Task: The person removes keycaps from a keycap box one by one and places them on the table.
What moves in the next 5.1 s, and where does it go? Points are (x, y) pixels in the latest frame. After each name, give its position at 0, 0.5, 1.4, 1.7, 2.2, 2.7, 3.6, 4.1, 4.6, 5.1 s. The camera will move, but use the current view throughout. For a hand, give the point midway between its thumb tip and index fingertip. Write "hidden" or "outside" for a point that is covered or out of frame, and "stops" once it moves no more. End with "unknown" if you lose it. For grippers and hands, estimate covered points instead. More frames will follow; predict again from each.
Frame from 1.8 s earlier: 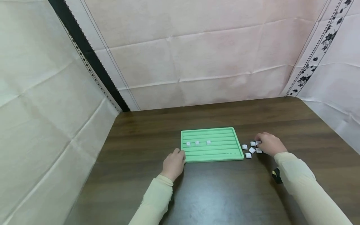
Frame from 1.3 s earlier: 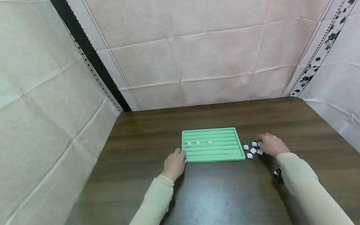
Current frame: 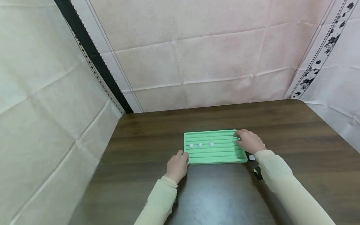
white keycap: (212, 144) (212, 144) (211, 144) (211, 144) (211, 144) (214, 143) (228, 141) (243, 143) (261, 143) (271, 145)
right hand: (235, 139) (221, 141) (207, 144) (208, 145) (208, 145) (213, 143) (226, 142) (241, 143) (258, 144) (267, 145)

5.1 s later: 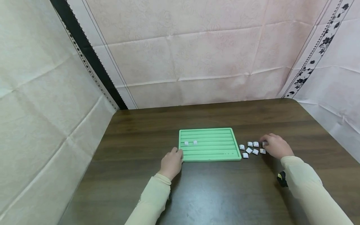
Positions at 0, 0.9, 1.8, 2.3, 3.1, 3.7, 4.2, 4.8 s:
white keycap: (195, 142) (195, 142) (195, 142) (195, 142) (195, 142) (195, 142) (196, 142) (207, 138)
right hand: (261, 143) (257, 140) (226, 137) (210, 139) (195, 143) (192, 143) (194, 142) (205, 138)

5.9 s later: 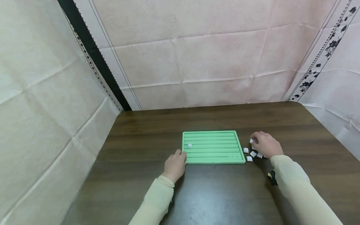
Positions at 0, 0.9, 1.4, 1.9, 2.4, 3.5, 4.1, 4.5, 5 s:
white keycap: (190, 145) (190, 145) (190, 145) (190, 145) (190, 145) (189, 145) (189, 145) (195, 143) (214, 141)
right hand: (250, 141) (247, 144) (244, 138) (230, 136) (210, 140) (187, 146) (187, 145) (193, 143) (211, 141)

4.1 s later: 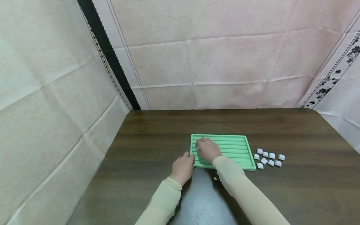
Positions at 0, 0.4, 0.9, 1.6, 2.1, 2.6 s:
white keycap: (198, 148) (204, 146) (224, 145) (254, 151) (277, 158) (286, 163)
right hand: (196, 147) (202, 146) (221, 145) (252, 150) (274, 159) (284, 164)

